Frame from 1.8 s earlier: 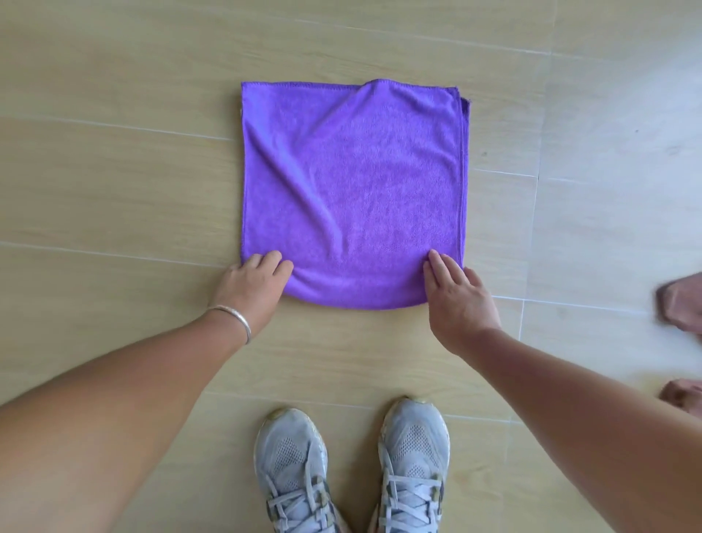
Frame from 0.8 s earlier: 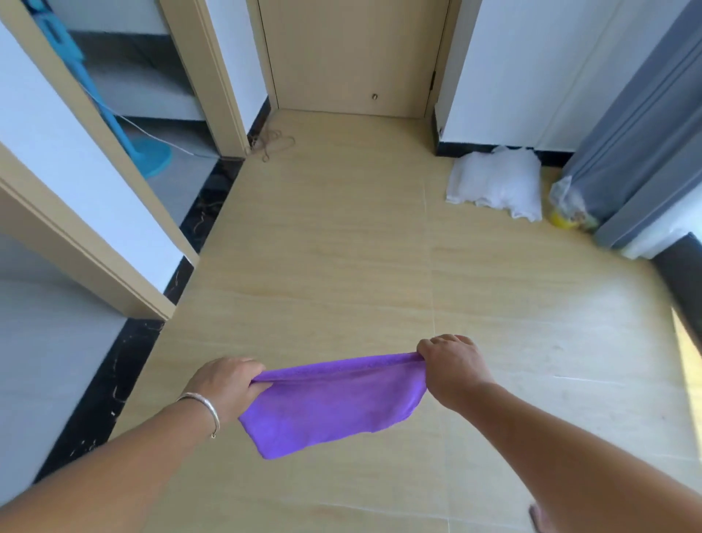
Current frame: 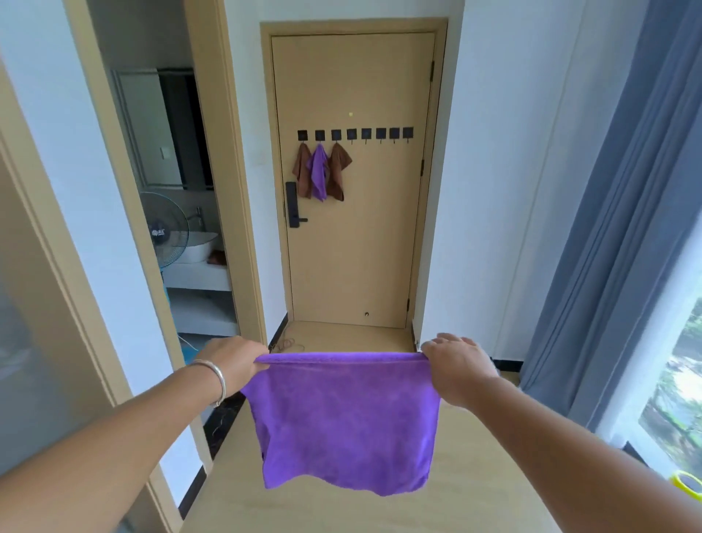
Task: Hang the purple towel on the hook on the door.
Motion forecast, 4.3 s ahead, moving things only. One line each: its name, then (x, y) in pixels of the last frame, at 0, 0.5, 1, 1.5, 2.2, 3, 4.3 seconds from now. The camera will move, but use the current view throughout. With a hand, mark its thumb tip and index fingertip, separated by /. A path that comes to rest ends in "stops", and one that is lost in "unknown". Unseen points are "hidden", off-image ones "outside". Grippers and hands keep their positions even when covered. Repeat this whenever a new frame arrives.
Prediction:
purple towel: (344, 421) (366, 347) (391, 292) (348, 241) (337, 216) (369, 195) (347, 178)
left hand: (270, 357)/(256, 368) (274, 247)/(247, 259) (289, 204)/(261, 214) (284, 181)/(272, 194) (285, 169)/(281, 180) (327, 154)/(320, 162) (321, 156)/(315, 160)
right hand: (444, 360)/(426, 356) (506, 236)/(480, 245) (519, 196)/(490, 206) (443, 174)/(426, 178) (404, 168)/(396, 170) (416, 161)/(409, 163) (378, 152)/(374, 154)

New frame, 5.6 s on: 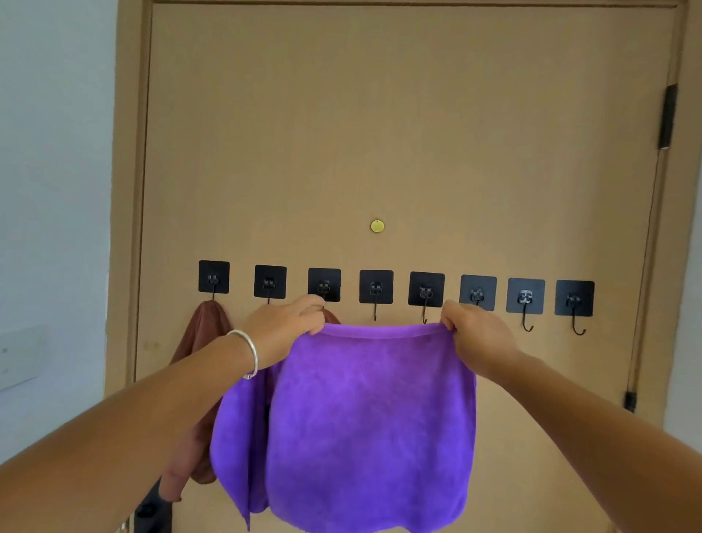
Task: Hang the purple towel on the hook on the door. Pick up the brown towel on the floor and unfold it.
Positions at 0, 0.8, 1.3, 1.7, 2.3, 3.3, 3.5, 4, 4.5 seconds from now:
purple towel: (371, 429) (368, 394) (367, 409) (377, 395) (377, 395) hidden hidden hidden hidden
left hand: (294, 339)/(316, 337) (341, 328)/(352, 315) (351, 369)/(353, 363) (369, 307)/(365, 313) (533, 332)/(537, 301) outside unknown
right hand: (473, 333)/(453, 331) (405, 333)/(399, 316) (382, 392)/(376, 367) (431, 347)/(423, 347) (619, 347)/(610, 318) unknown

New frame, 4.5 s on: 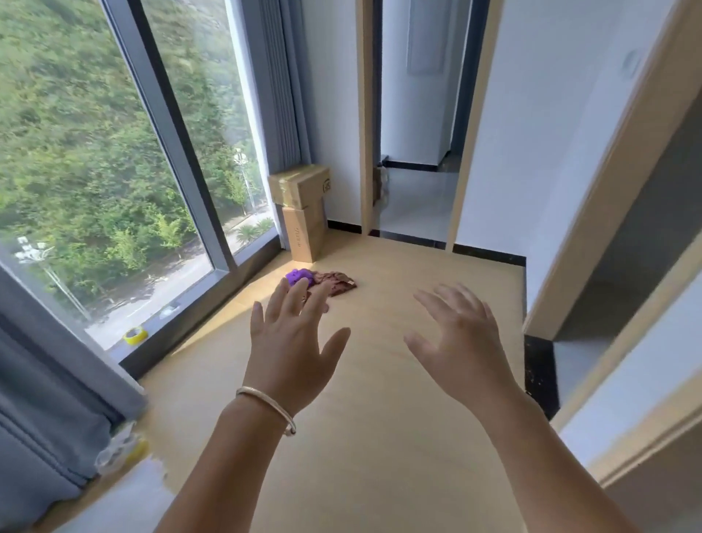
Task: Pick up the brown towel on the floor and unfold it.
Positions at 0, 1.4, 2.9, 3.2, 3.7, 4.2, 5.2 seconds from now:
left hand: (347, 322)/(328, 274) (434, 152)/(429, 126) (472, 126)/(469, 113) (480, 121)/(478, 107) (484, 112)/(478, 101) (436, 112)/(428, 104) (346, 164)/(334, 163)
right hand: (406, 327)/(414, 287) (468, 166)/(475, 146) (496, 130)/(502, 120) (500, 125)/(505, 116) (506, 110)/(507, 103) (449, 109)/(448, 104) (353, 166)/(342, 164)

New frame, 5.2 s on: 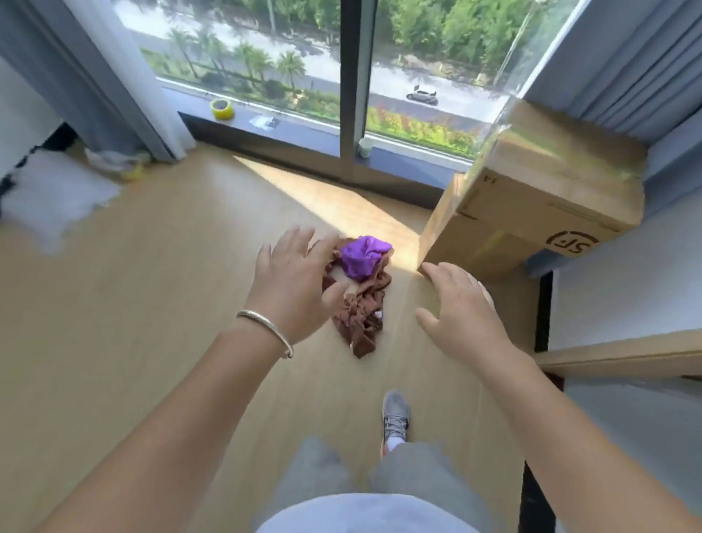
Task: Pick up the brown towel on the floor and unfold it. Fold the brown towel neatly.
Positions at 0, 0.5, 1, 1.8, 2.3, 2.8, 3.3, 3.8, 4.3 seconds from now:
brown towel: (369, 295) (369, 295) (369, 295) (353, 311) (350, 301) (272, 269) (153, 330) (203, 421) (221, 456)
left hand: (346, 277)/(334, 227) (345, 324)/(339, 297) (353, 354)/(360, 345) (356, 333)/(356, 329) (345, 301)/(340, 303) (259, 266)/(239, 262) (105, 353)/(106, 355) (193, 505)/(199, 490) (213, 511)/(221, 485)
right hand: (419, 306)/(425, 260) (393, 326)/(400, 302) (378, 359)/(380, 338) (367, 345)/(360, 323) (360, 308)/(356, 307) (282, 237)/(273, 238) (176, 304)/(179, 296) (259, 382)/(249, 388) (257, 406)/(250, 409)

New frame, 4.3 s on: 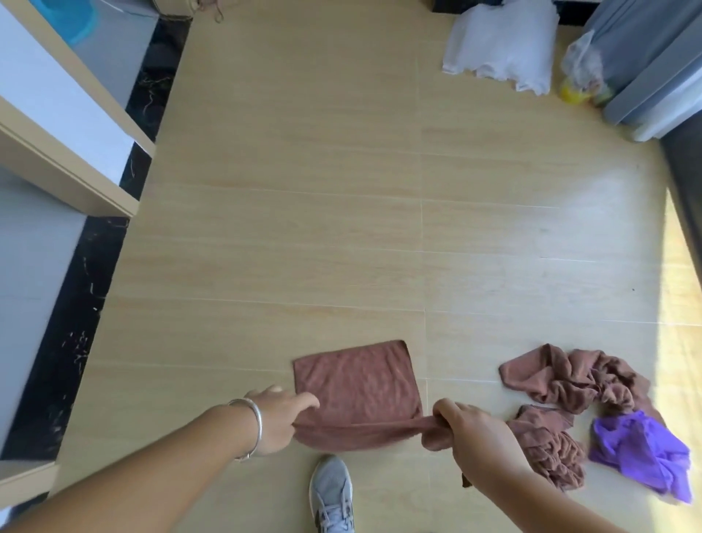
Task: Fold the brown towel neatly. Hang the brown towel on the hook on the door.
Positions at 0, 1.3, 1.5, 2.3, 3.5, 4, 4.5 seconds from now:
brown towel: (360, 398) (363, 256) (365, 303) (355, 334) (352, 314) (357, 320) (372, 278)
left hand: (288, 420)/(317, 408) (243, 303)/(262, 302) (264, 370)/(282, 364) (290, 317)/(292, 315) (303, 364)/(314, 353) (307, 329)/(299, 328) (294, 244)/(272, 253)
right hand: (451, 433)/(438, 418) (476, 310)/(473, 313) (461, 398)/(466, 394) (416, 305)/(414, 303) (404, 367)/(397, 353) (427, 316)/(411, 313) (496, 244)/(473, 242)

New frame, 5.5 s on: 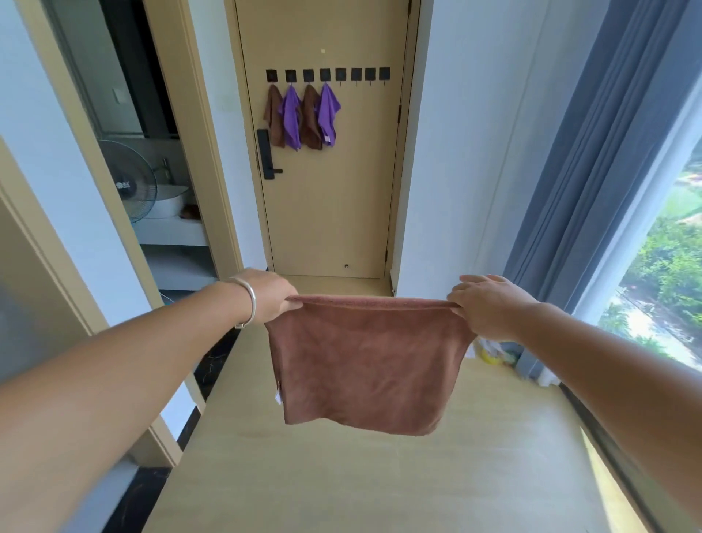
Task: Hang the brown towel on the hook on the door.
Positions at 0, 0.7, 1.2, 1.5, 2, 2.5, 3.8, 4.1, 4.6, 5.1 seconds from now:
brown towel: (365, 363) (409, 261) (403, 244) (357, 210) (323, 191) (342, 166) (331, 126) (330, 129) (339, 122) (338, 121)
left hand: (301, 299)/(281, 312) (308, 118)/(289, 141) (303, 112)/(307, 110) (274, 99)/(282, 99) (262, 103)/(269, 103) (295, 97)/(295, 107) (300, 87)/(297, 94) (302, 92)/(301, 96) (315, 87)/(314, 89) (317, 91)/(317, 90)
right hand: (452, 303)/(451, 307) (543, 126)/(536, 148) (512, 103)/(506, 120) (439, 95)/(438, 110) (395, 99)/(398, 114) (398, 94)/(397, 105) (364, 86)/(366, 94) (360, 90)/(362, 97) (366, 86)/(366, 91) (362, 91)/(363, 96)

